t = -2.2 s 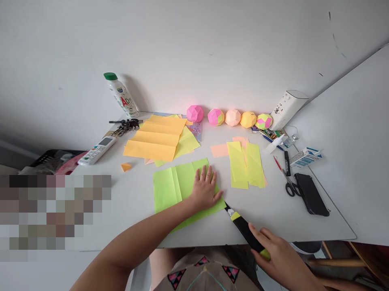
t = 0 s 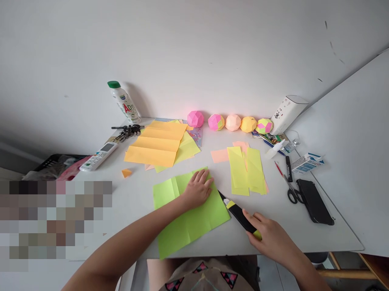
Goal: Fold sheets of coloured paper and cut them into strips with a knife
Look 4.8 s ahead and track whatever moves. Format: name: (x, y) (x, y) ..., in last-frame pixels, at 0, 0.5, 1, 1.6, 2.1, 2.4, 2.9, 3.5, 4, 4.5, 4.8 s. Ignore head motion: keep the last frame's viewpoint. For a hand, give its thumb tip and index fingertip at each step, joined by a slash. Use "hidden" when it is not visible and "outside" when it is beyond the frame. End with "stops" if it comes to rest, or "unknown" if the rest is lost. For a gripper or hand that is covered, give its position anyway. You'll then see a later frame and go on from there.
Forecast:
black and yellow utility knife: (239, 214) (235, 207) (233, 200) (226, 190) (225, 188) (223, 185) (222, 180) (228, 176) stops
green paper strip: hidden hidden hidden hidden hidden hidden hidden (220, 221) (220, 221) (217, 218) (218, 212)
left hand: (211, 187)/(212, 179) (213, 189)/(212, 175) (214, 190)/(211, 173) (214, 191)/(210, 175) (214, 190)/(210, 176) (214, 190)/(210, 175) (214, 190)/(210, 176) (205, 182)/(197, 167) (200, 183)/(191, 168) (192, 181)/(191, 171) (189, 182)/(188, 177)
right hand: (251, 230)/(240, 211) (248, 221)/(239, 204) (243, 211)/(235, 196) (238, 203)/(231, 188) (234, 199)/(230, 184) (233, 197)/(229, 182) (231, 191)/(227, 177) (233, 187)/(229, 178) (227, 196)/(220, 197) (216, 212)/(216, 195) (214, 219)/(214, 195)

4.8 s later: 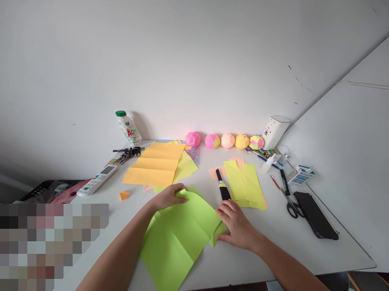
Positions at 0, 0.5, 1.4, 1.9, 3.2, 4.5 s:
creased green paper sheet: (180, 234) (169, 244) (170, 247) (170, 247) (187, 233) (192, 230)
green paper strip: (218, 232) (204, 212) (203, 208) (239, 175) (240, 181) (240, 181)
left hand: (187, 200)/(185, 195) (174, 209)/(177, 199) (181, 205)/(186, 198) (182, 202)/(186, 198) (183, 188)/(180, 180) (209, 215)/(208, 197)
right hand: (214, 240)/(213, 213) (218, 236)/(213, 212) (220, 220)/(214, 218) (252, 188)/(252, 184) (214, 230)/(213, 208) (217, 220)/(213, 210)

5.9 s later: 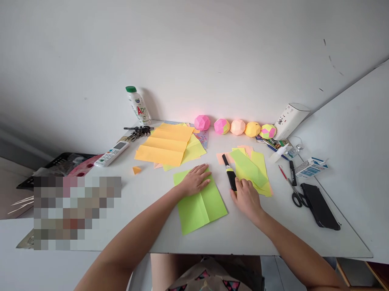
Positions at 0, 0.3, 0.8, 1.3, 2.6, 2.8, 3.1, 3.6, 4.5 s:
black and yellow utility knife: (232, 177) (244, 184) (256, 247) (247, 240) (241, 236) (242, 237) (245, 236) (244, 229) (237, 213)
right hand: (233, 188)/(234, 179) (253, 199)/(246, 183) (280, 264)/(257, 238) (268, 256)/(250, 232) (254, 259)/(240, 233) (255, 260)/(242, 234) (259, 262)/(244, 236) (258, 248)/(244, 226) (250, 229)/(237, 210)

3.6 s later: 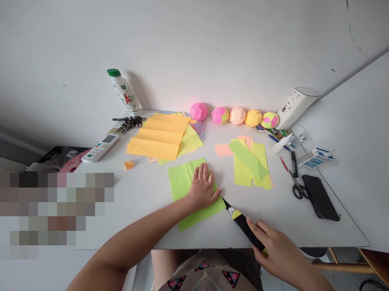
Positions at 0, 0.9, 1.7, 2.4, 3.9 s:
black and yellow utility knife: (244, 226) (237, 209) (231, 199) (230, 194) (219, 174)
left hand: (221, 189)/(211, 172) (217, 184)/(211, 173) (214, 181)/(211, 166) (210, 175)/(207, 162) unknown
right hand: (257, 242)/(243, 220) (250, 224)/(237, 205) (244, 213)/(234, 195) (242, 206)/(231, 190) (227, 186)/(222, 171)

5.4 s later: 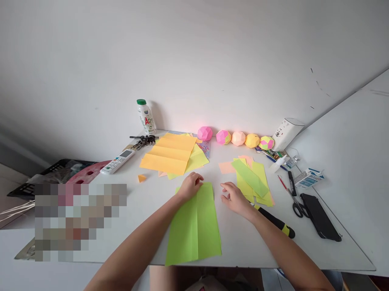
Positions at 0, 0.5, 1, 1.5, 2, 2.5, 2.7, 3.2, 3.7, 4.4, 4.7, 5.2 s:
black and yellow utility knife: (270, 217) (270, 217) (270, 217) (270, 217) (270, 217) (270, 217) (270, 217) (270, 217) (270, 217) (261, 214) (262, 238) (258, 241)
creased green paper sheet: (194, 224) (192, 225) (205, 220) (217, 212) (213, 220) (211, 213) (211, 212) (209, 213) (209, 212) (207, 204) stops
green paper strip: hidden hidden hidden (223, 172) (251, 180) stops
left hand: (200, 182)/(202, 181) (205, 192)/(201, 185) (209, 184)/(205, 179) (205, 181)/(204, 177) (204, 183)/(206, 177) (202, 177)/(202, 175) (203, 177)/(204, 176) (212, 197)/(210, 185) (212, 197)/(210, 184) (211, 195)/(215, 194) stops
right hand: (222, 195)/(217, 184) (214, 196)/(211, 183) (215, 196)/(217, 200) (229, 183)/(237, 190) (257, 172)/(258, 171) (213, 207)/(209, 205) (216, 203)/(213, 195) (215, 208)/(214, 197) (223, 220)/(222, 218) (269, 226)/(263, 212) (276, 251)/(265, 233) (271, 254)/(261, 235)

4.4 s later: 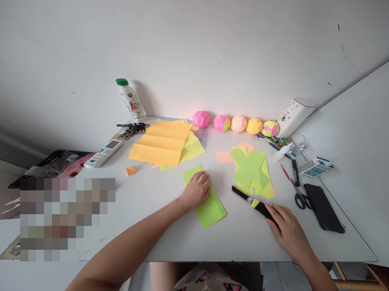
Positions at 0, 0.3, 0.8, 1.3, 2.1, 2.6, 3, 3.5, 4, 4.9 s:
black and yellow utility knife: (262, 209) (261, 234) (257, 237) (254, 235) (242, 238) (239, 236) (242, 237) (241, 230) (234, 217) (232, 207)
left hand: (208, 187)/(212, 186) (210, 187)/(211, 185) (210, 188)/(211, 185) (211, 189)/(211, 185) (215, 194)/(211, 182) (219, 199)/(213, 178) (219, 199)/(213, 178) (219, 199)/(214, 178) (219, 199)/(214, 178) (211, 187)/(209, 175)
right hand: (270, 220)/(264, 205) (276, 246)/(265, 228) (270, 250)/(260, 231) (267, 247)/(257, 229) (253, 251)/(244, 233) (248, 249)/(240, 232) (251, 250)/(243, 234) (252, 242)/(243, 227) (243, 225)/(235, 214) (240, 215)/(233, 205)

